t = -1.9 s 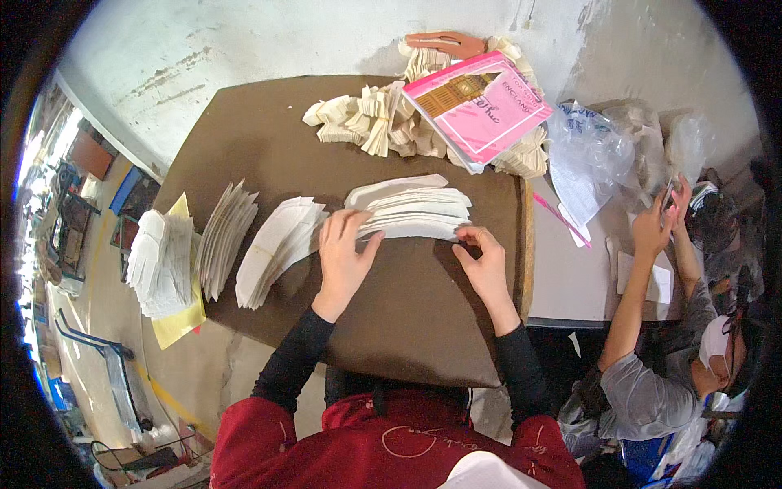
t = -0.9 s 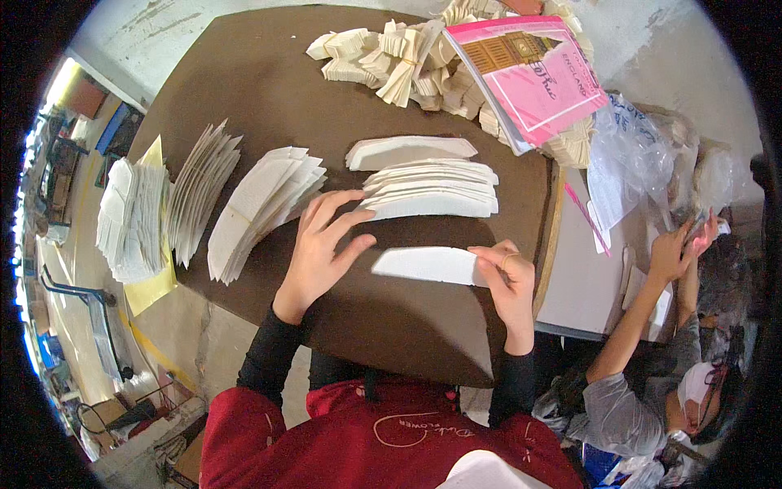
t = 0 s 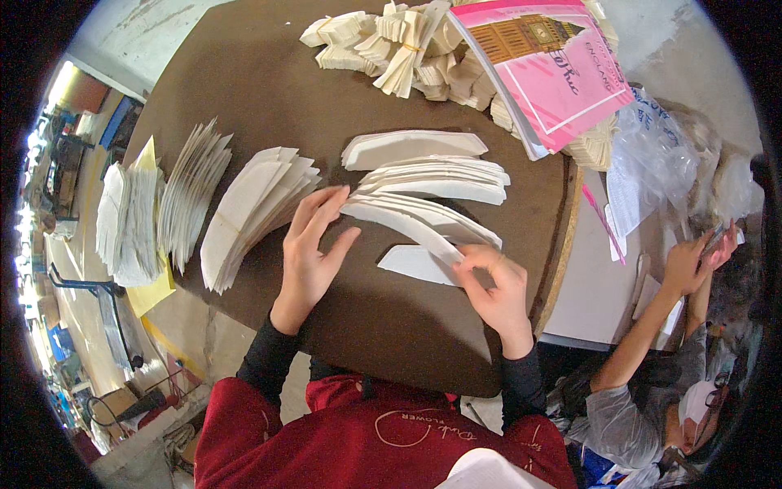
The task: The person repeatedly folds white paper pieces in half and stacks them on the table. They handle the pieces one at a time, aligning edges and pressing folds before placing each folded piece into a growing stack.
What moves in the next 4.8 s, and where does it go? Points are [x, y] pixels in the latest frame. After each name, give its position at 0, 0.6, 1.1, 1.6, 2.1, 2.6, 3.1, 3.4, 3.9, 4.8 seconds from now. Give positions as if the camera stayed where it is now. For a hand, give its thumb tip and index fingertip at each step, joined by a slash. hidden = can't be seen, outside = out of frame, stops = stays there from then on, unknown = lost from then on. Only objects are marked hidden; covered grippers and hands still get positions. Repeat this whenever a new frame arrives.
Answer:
thin bunch of white curved paper pieces: [406, 225] [408, 244] [409, 252] [402, 289] [384, 287] [391, 296] [391, 286] [402, 307] [399, 310] [391, 311]
left hand: [356, 230]/[351, 191] [359, 245]/[365, 236] [369, 254]/[356, 247] [381, 257]/[435, 280] [386, 256]/[422, 276] [393, 286]/[428, 283] [381, 251]/[433, 276] [395, 263]/[440, 284] [397, 271]/[442, 299] [394, 266]/[429, 310]
right hand: [457, 266]/[466, 264] [444, 273]/[451, 233] [467, 261]/[464, 244] [454, 269]/[458, 249] [423, 296]/[434, 296] [422, 347]/[420, 346] [417, 325]/[419, 311] [437, 288]/[450, 267] [435, 290]/[449, 274] [424, 305]/[430, 282]

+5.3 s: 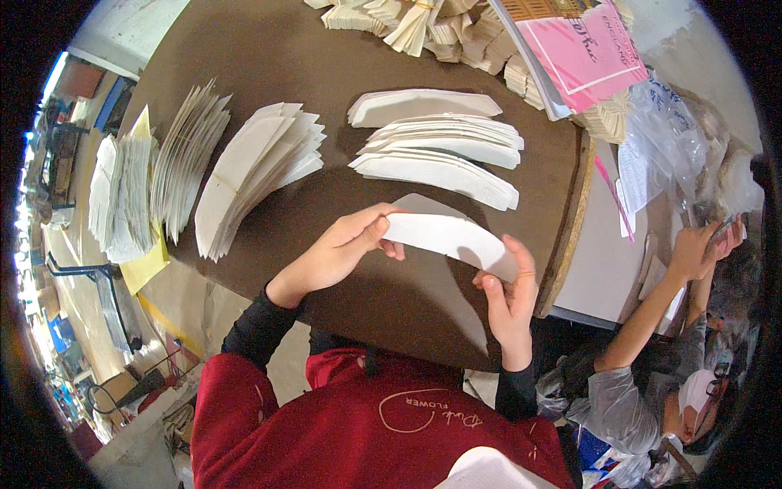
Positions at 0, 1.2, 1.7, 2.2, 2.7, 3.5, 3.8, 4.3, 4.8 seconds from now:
left hand: [388, 220]/[412, 224] [402, 260]/[411, 217] [399, 254]/[405, 209] [400, 250]/[405, 208] [401, 249]/[405, 206] [392, 254]/[400, 215] [389, 257]/[399, 222] [394, 185]/[418, 155] [395, 194]/[410, 176]
right hand: [481, 276]/[502, 238] [475, 284]/[490, 246] [472, 272]/[487, 236] [473, 272]/[489, 234] [478, 269]/[487, 237] [477, 264]/[488, 236] [477, 265]/[490, 236] [497, 210]/[499, 187] [490, 217]/[494, 205]

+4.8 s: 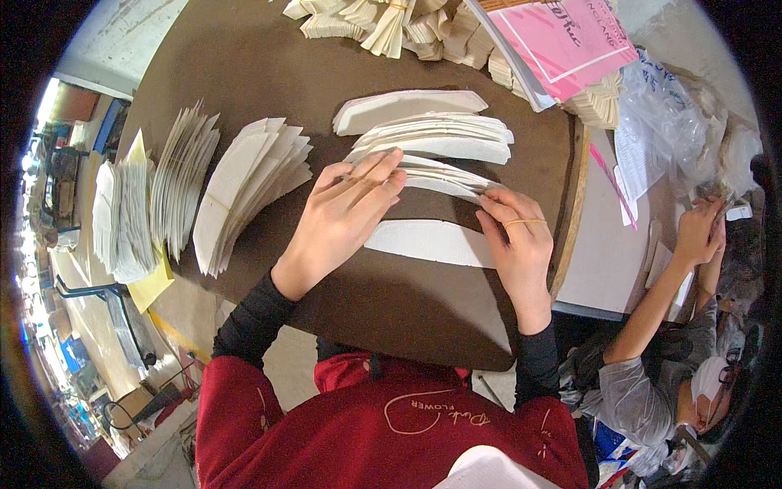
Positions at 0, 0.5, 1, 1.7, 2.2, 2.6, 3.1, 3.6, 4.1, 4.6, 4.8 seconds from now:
bunch of white curved paper pieces: [437, 185] [432, 199] [430, 210] [394, 206] [394, 253] [394, 256] [388, 246] [406, 265] [407, 281] stops
left hand: [385, 200]/[397, 181] [391, 211]/[382, 206] [385, 216]/[392, 187] [320, 200]/[385, 154] [340, 194]/[424, 189] [369, 199]/[418, 198] [368, 180]/[429, 192] [384, 212]/[437, 204] [386, 218]/[443, 208] [393, 236]/[441, 207] [402, 234]/[441, 214]
right hand: [484, 216]/[487, 203] [478, 223]/[482, 214] [477, 222]/[481, 206] [450, 255]/[469, 197] [425, 252]/[437, 217] [421, 244]/[434, 231] [462, 286]/[468, 279] [443, 245]/[445, 233] [436, 237]/[437, 229] stops

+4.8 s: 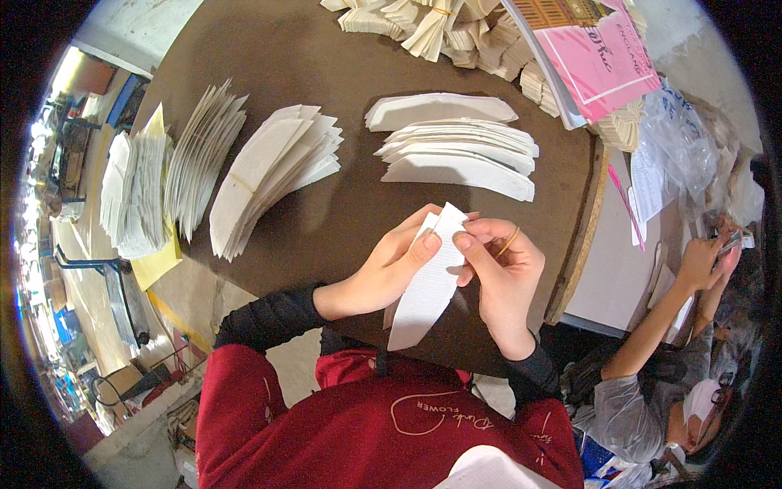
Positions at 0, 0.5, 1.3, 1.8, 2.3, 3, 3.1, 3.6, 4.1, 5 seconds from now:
bunch of white curved paper pieces: [426, 276] [425, 273] [401, 232] [422, 267] [424, 282] [421, 281] [421, 280] [420, 270] [414, 248] [436, 296]
left hand: [433, 233]/[465, 218] [430, 230]/[460, 222] [375, 169]/[433, 170] [398, 211]/[459, 206] [400, 226]/[459, 214] [427, 238]/[457, 213] [425, 238]/[453, 212] [421, 252]/[458, 217] [391, 195]/[444, 194] [395, 263]/[470, 217]
right hand: [460, 239]/[464, 228] [449, 241]/[470, 229] [471, 315]/[486, 322] [456, 253]/[459, 237] [450, 250]/[454, 237] [442, 250]/[448, 237] [439, 249]/[453, 235] [431, 254]/[449, 242] [423, 279]/[447, 278] [447, 262]/[461, 253]

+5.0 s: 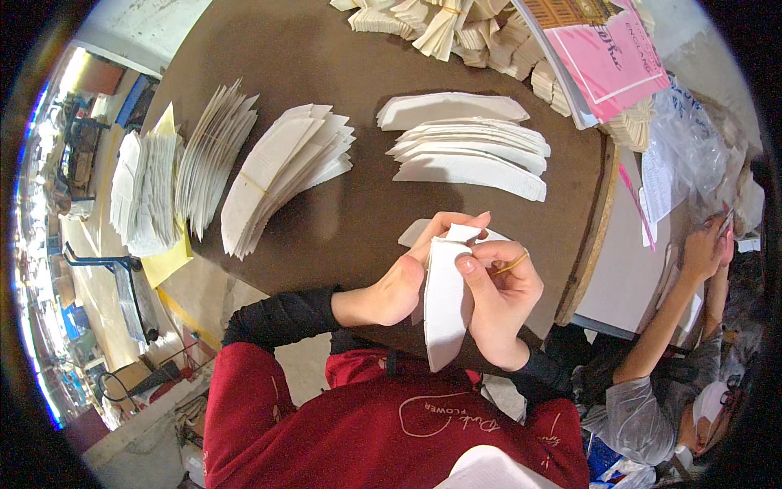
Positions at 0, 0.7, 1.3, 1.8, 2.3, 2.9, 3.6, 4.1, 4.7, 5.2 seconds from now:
bunch of white curved paper pieces: [447, 296] [443, 282] [439, 262] [412, 272] [390, 229] [445, 305] [442, 307] [418, 266] [440, 301] [459, 277]
left hand: [407, 262]/[482, 217] [442, 273]/[475, 220] [434, 299]/[469, 223] [417, 231]/[446, 199] [339, 152]/[397, 130] [414, 251]/[485, 245] [409, 262]/[484, 234] [364, 225]/[435, 224] [400, 309]/[414, 276] [409, 277]/[424, 247]
right hand: [459, 262]/[473, 252] [448, 259]/[468, 247] [433, 276]/[460, 257] [415, 292]/[428, 269] [451, 345]/[454, 339] [459, 273]/[474, 234] [457, 274]/[474, 242] [441, 254]/[472, 219] [489, 314]/[485, 292] [506, 291]/[519, 259]

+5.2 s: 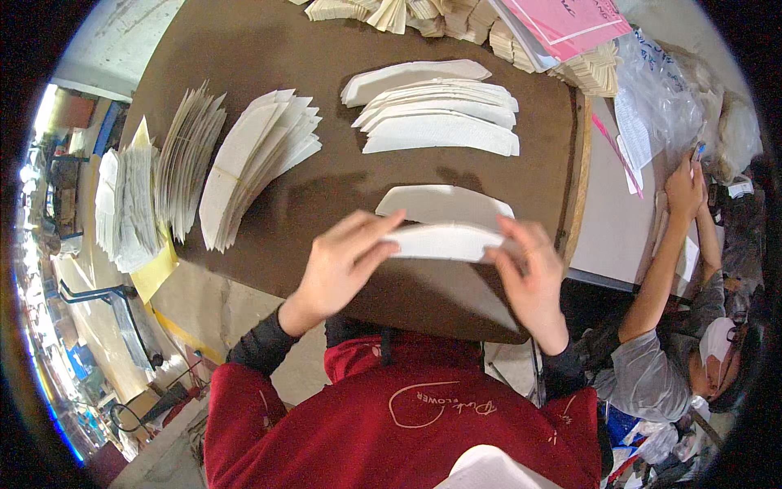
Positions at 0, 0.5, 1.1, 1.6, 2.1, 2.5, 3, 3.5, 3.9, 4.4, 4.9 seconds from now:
bunch of white curved paper pieces: [442, 242] [448, 205] stops
few white curved paper pieces: hidden hidden [447, 131] [435, 162] [438, 140] [438, 137] [440, 137] [440, 141] [439, 162] [437, 145] [427, 150]
left hand: [392, 250]/[402, 216] [409, 220]/[411, 184] [416, 156]/[428, 117] [409, 167]/[425, 147] [402, 157]/[404, 124] [419, 169]/[410, 124] [419, 173]/[415, 121] [416, 168]/[413, 125] [408, 176]/[420, 150] [392, 150]/[403, 132] [387, 158]/[389, 139]
right hand: [493, 251]/[501, 215] [493, 216]/[497, 193] [485, 154]/[490, 119] [464, 167]/[460, 158] [477, 151]/[480, 139] [476, 150]/[474, 122] [482, 152]/[477, 118] [477, 157]/[475, 128] [474, 165]/[469, 151] [473, 168]/[467, 131] [469, 171]/[459, 138]

